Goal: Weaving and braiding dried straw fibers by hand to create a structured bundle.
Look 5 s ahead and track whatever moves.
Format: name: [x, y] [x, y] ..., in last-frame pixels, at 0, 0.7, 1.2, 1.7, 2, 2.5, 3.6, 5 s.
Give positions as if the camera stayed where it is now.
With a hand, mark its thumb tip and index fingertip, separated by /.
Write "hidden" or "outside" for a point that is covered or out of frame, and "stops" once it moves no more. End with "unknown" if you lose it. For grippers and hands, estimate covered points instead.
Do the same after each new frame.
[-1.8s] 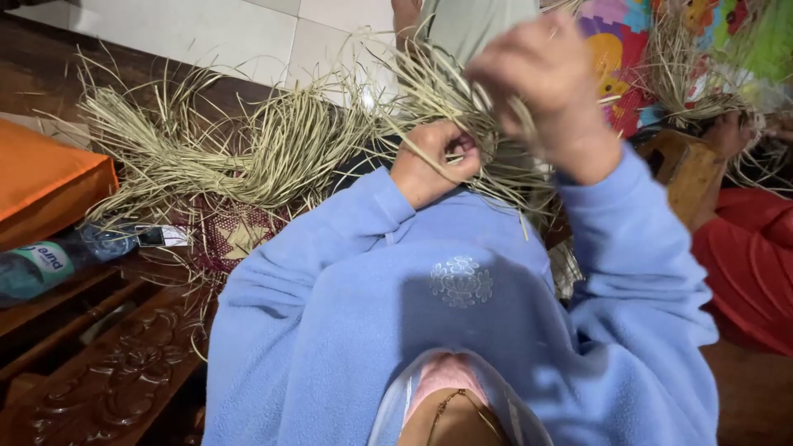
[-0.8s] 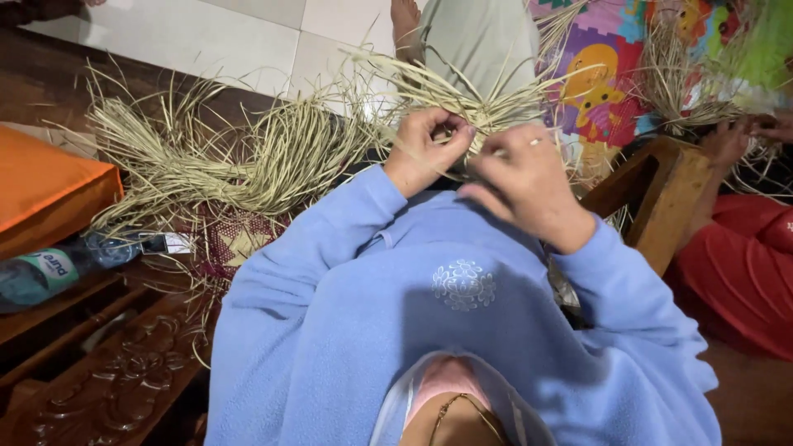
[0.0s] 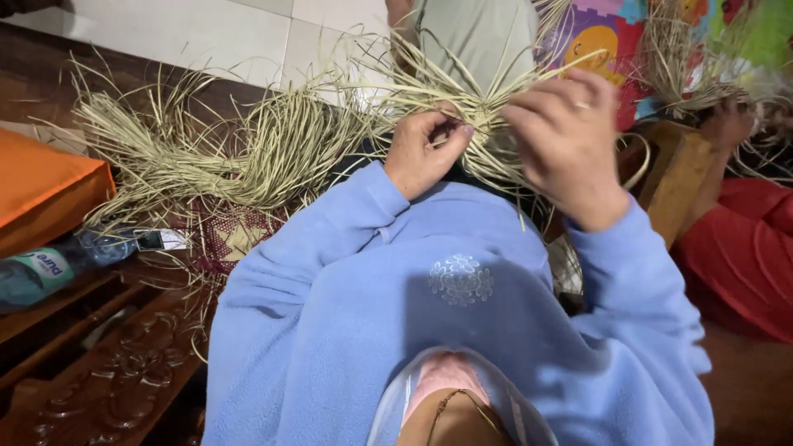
round woven straw piece with loose strands: [481, 120] [472, 117] [451, 69] [450, 72] [448, 86] stops
left hand: [465, 134]/[464, 136] [466, 124]/[461, 128] [440, 79]/[438, 76] [438, 84]/[433, 83] [453, 135]/[440, 127] [574, 241]/[600, 205] [566, 237]/[575, 232] [414, 157]/[414, 148]
right hand: [512, 121]/[504, 109] [486, 147]/[490, 153] [538, 153]/[532, 148] [593, 197]/[587, 194] [594, 201]/[589, 199] [583, 226]/[586, 217] [597, 242]/[598, 232] [465, 170]/[447, 157]

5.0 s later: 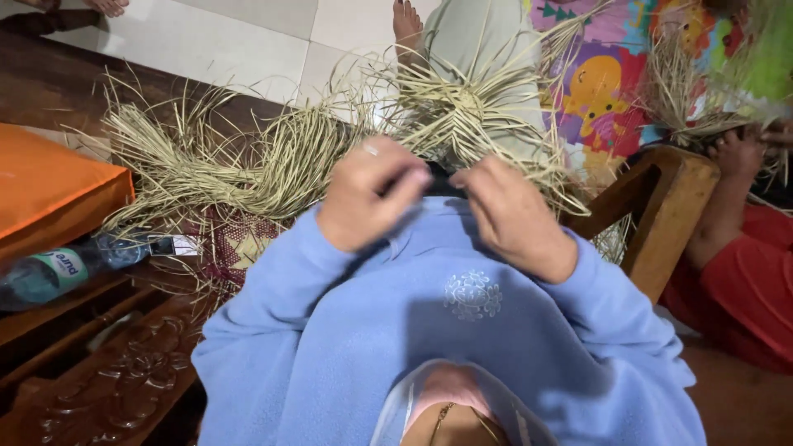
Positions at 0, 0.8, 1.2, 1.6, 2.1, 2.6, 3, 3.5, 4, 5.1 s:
round woven straw piece with loose strands: [463, 104] [463, 104] [463, 104] [463, 104] [463, 104] [463, 104] [503, 121] [501, 124] [504, 126] [526, 136]
left hand: [422, 175]/[423, 167] [234, 129]/[234, 134] unknown
right hand: [471, 188]/[454, 176] [529, 189]/[518, 175] [523, 185]/[512, 174] [525, 136]/[526, 102] [493, 176]/[493, 155] [525, 165]/[536, 143] [504, 155]/[502, 141] [504, 159]/[503, 146] [501, 146]/[495, 127] [449, 222]/[449, 216]

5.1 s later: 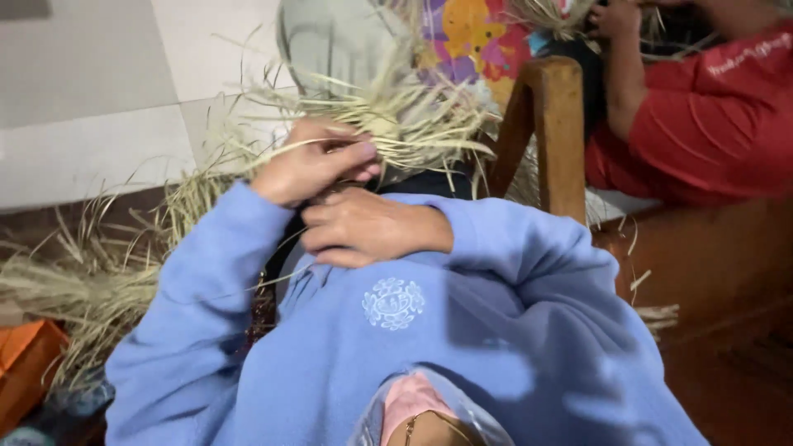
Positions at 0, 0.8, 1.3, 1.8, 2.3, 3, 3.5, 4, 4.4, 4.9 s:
round woven straw piece with loose strands: [382, 128] [365, 122] [367, 120] [362, 122] [361, 123] [357, 123] [363, 128] [362, 126] [363, 127] [349, 132]
left hand: [368, 146]/[372, 146] [365, 141]/[363, 136] [360, 146]/[361, 145] [357, 154]/[355, 147] [354, 152]/[358, 140] [348, 148]/[352, 140] [355, 151]/[357, 143] [351, 148]/[352, 136] [351, 150]/[352, 138] [345, 146]/[347, 144]
right hand: [314, 261]/[316, 251] [368, 156]/[371, 134] [370, 151]/[371, 132] [356, 150]/[345, 142] [347, 143]/[340, 141] [374, 180]/[375, 175] [364, 163]/[370, 160] [359, 161]/[358, 159] [352, 130]/[346, 123] [557, 150]/[583, 152]

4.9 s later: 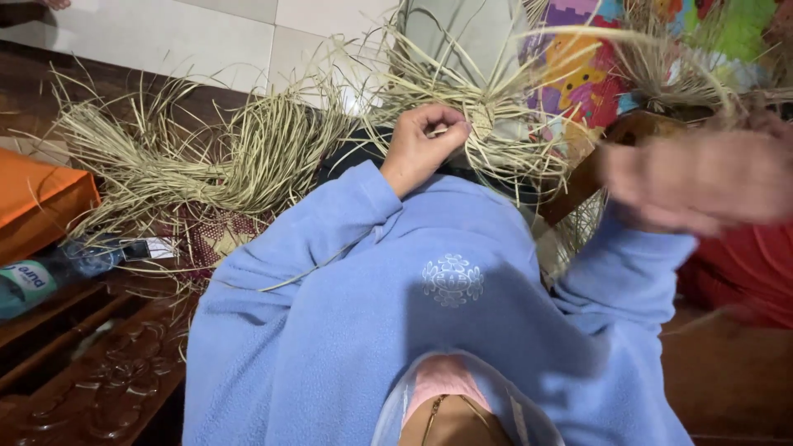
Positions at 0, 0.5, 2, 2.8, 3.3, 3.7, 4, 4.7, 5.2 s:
round woven straw piece with loose strands: [480, 118] [478, 121] [476, 117] [479, 117] [481, 116] [479, 119] [485, 100] [487, 96] [486, 102]
left hand: [464, 130]/[465, 129] [471, 130]/[470, 122] [473, 132]/[469, 124] [471, 130]/[469, 125] [469, 129]/[469, 131] [463, 124]/[468, 125] [472, 109]/[478, 106] [476, 113]/[478, 114] [468, 115]/[468, 111]
right hand: [723, 210]/[757, 223] [476, 151]/[484, 150] [475, 135]/[475, 125] [574, 101]/[523, 145] [365, 219]/[386, 209] [488, 151]/[499, 139] [489, 128]/[492, 128] [497, 122]/[496, 120] [792, 172]/[774, 181]

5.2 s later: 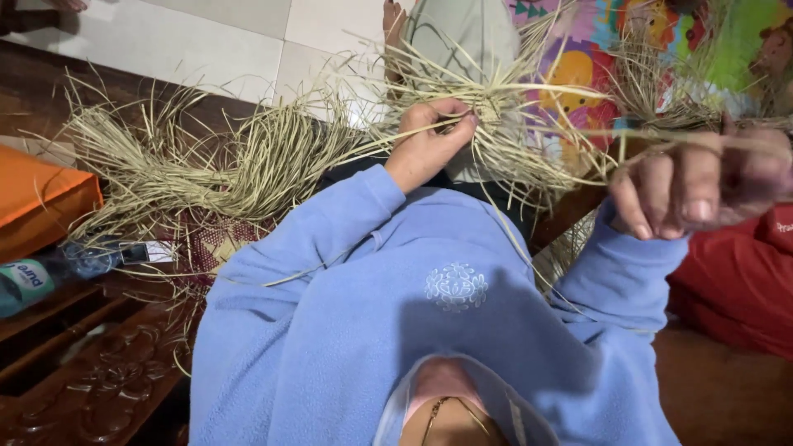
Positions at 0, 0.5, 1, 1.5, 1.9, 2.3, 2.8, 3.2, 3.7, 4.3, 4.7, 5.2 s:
round woven straw piece with loose strands: [487, 109] [486, 116] [481, 114] [478, 119] [476, 118] [478, 128] [477, 130] [474, 126] stops
left hand: [470, 122]/[469, 119] [470, 125]/[471, 126] [474, 133]/[473, 130] [468, 129]/[474, 129] [468, 134]/[470, 133] [466, 150]/[465, 148] [470, 142]/[466, 138] [468, 138]/[459, 126] [463, 138]/[468, 132] [463, 138]/[466, 134] [465, 141]/[467, 135] [466, 135]/[464, 128]
right hand: [780, 172]/[762, 179] [591, 266]/[587, 271] [474, 123]/[482, 119] [475, 142]/[472, 140] [484, 130]/[473, 132] [498, 74]/[487, 65] outside [475, 143]/[474, 127] [474, 135]/[473, 119] [472, 130]/[468, 117] [465, 129]/[465, 117] [482, 137]/[486, 135]

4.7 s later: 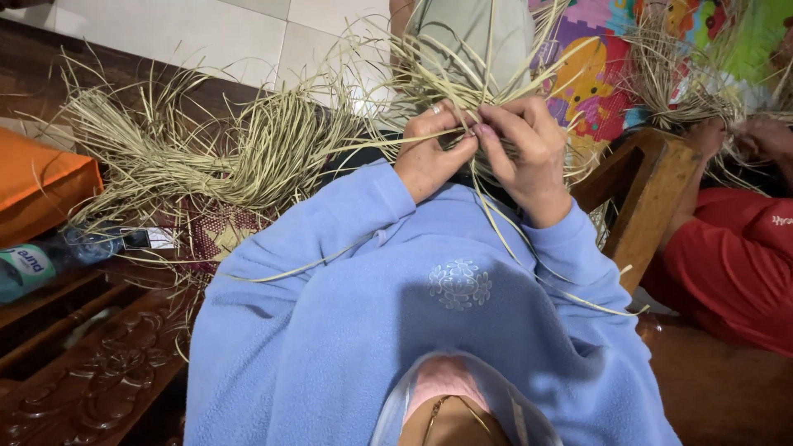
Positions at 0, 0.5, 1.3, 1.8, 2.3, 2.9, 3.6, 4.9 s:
round woven straw piece with loose strands: [481, 115] [485, 114] [485, 121] [481, 122] [480, 118] [471, 123] [458, 131] [461, 133]
left hand: [476, 135]/[478, 129] [477, 128]/[475, 121] [467, 134]/[468, 128] [478, 128]/[473, 127] [469, 123]/[466, 121] [457, 129]/[456, 122] [439, 128]/[444, 132] [434, 127]/[432, 150]
right hand: [477, 123]/[478, 111] [495, 132]/[498, 130] [539, 137]/[546, 136] [469, 121]/[476, 120] [478, 154]/[485, 153] [748, 142]/outside [440, 171]/[449, 161] [451, 172]/[461, 149]

